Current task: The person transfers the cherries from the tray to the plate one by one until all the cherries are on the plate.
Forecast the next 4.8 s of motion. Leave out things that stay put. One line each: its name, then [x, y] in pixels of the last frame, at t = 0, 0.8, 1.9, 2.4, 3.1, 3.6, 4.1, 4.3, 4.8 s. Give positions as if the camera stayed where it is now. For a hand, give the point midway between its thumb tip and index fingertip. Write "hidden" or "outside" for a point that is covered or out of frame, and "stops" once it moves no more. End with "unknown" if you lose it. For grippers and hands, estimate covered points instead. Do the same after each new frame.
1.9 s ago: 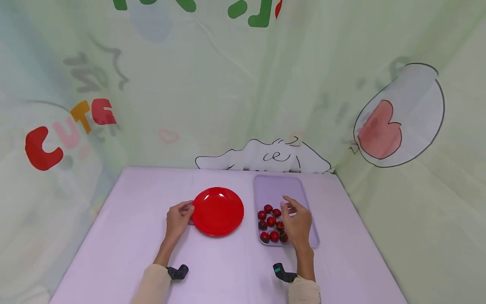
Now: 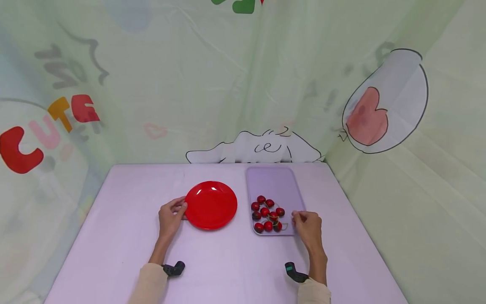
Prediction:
right hand: [305, 213] [301, 220] [298, 223] [298, 221] [298, 217] stops

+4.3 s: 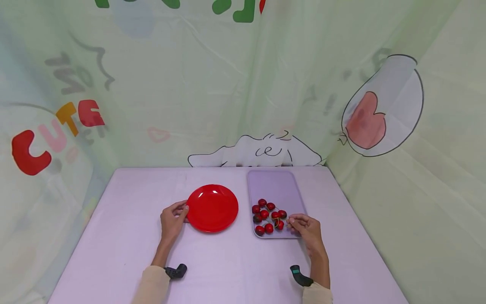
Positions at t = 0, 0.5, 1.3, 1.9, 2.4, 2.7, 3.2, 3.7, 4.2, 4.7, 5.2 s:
pair of red cherries with joined stems: [277, 220] [277, 219] [281, 213] [281, 212] [279, 210] [276, 208] [273, 208] [272, 208] [270, 206] [266, 206] [260, 206]
right hand: [300, 218] [300, 217] [303, 213] [303, 212] [301, 209] [298, 208] [296, 209] [294, 208] [292, 208] [288, 206] [283, 206]

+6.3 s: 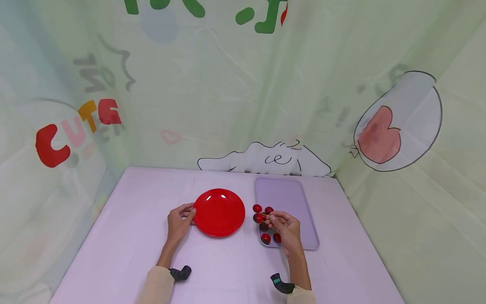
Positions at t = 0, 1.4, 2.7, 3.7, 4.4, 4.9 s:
pair of red cherries with joined stems: [258, 214] [248, 214] [238, 214] [229, 214] [222, 213] [220, 213]
right hand: [281, 214] [271, 215] [262, 215] [253, 213] [246, 212] [244, 210]

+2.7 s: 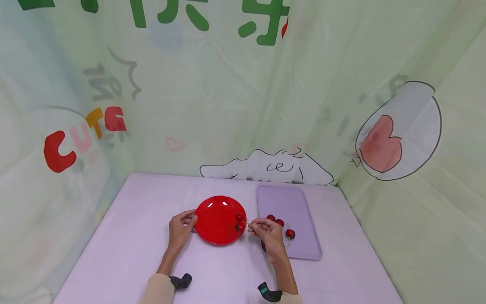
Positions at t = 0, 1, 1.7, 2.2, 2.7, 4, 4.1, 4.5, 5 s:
pair of red cherries with joined stems: [239, 222] [230, 221] [223, 221] [221, 220] [216, 218] [207, 219] [207, 219] [205, 221] [204, 221]
right hand: [264, 223] [254, 221] [247, 220] [245, 218] [240, 217] [230, 214] [230, 214] [227, 214] [226, 216]

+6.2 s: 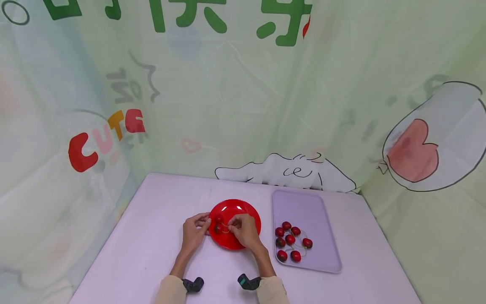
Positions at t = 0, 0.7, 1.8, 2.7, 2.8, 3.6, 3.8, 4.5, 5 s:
right hand: [239, 225] [243, 224] [268, 221] [303, 226] [305, 226] [315, 232] [318, 234] [321, 245] [320, 248]

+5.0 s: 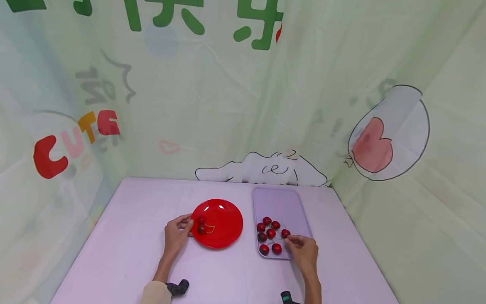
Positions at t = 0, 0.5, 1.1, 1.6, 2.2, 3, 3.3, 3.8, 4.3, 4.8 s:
pair of red cherries with joined stems: [274, 241] [274, 241] [273, 241] [273, 239] [275, 236] [275, 233] [275, 232] [274, 231] stops
right hand: [298, 238] [296, 237] [295, 236] [294, 234] [297, 234] [297, 233] [296, 232] [295, 231] stops

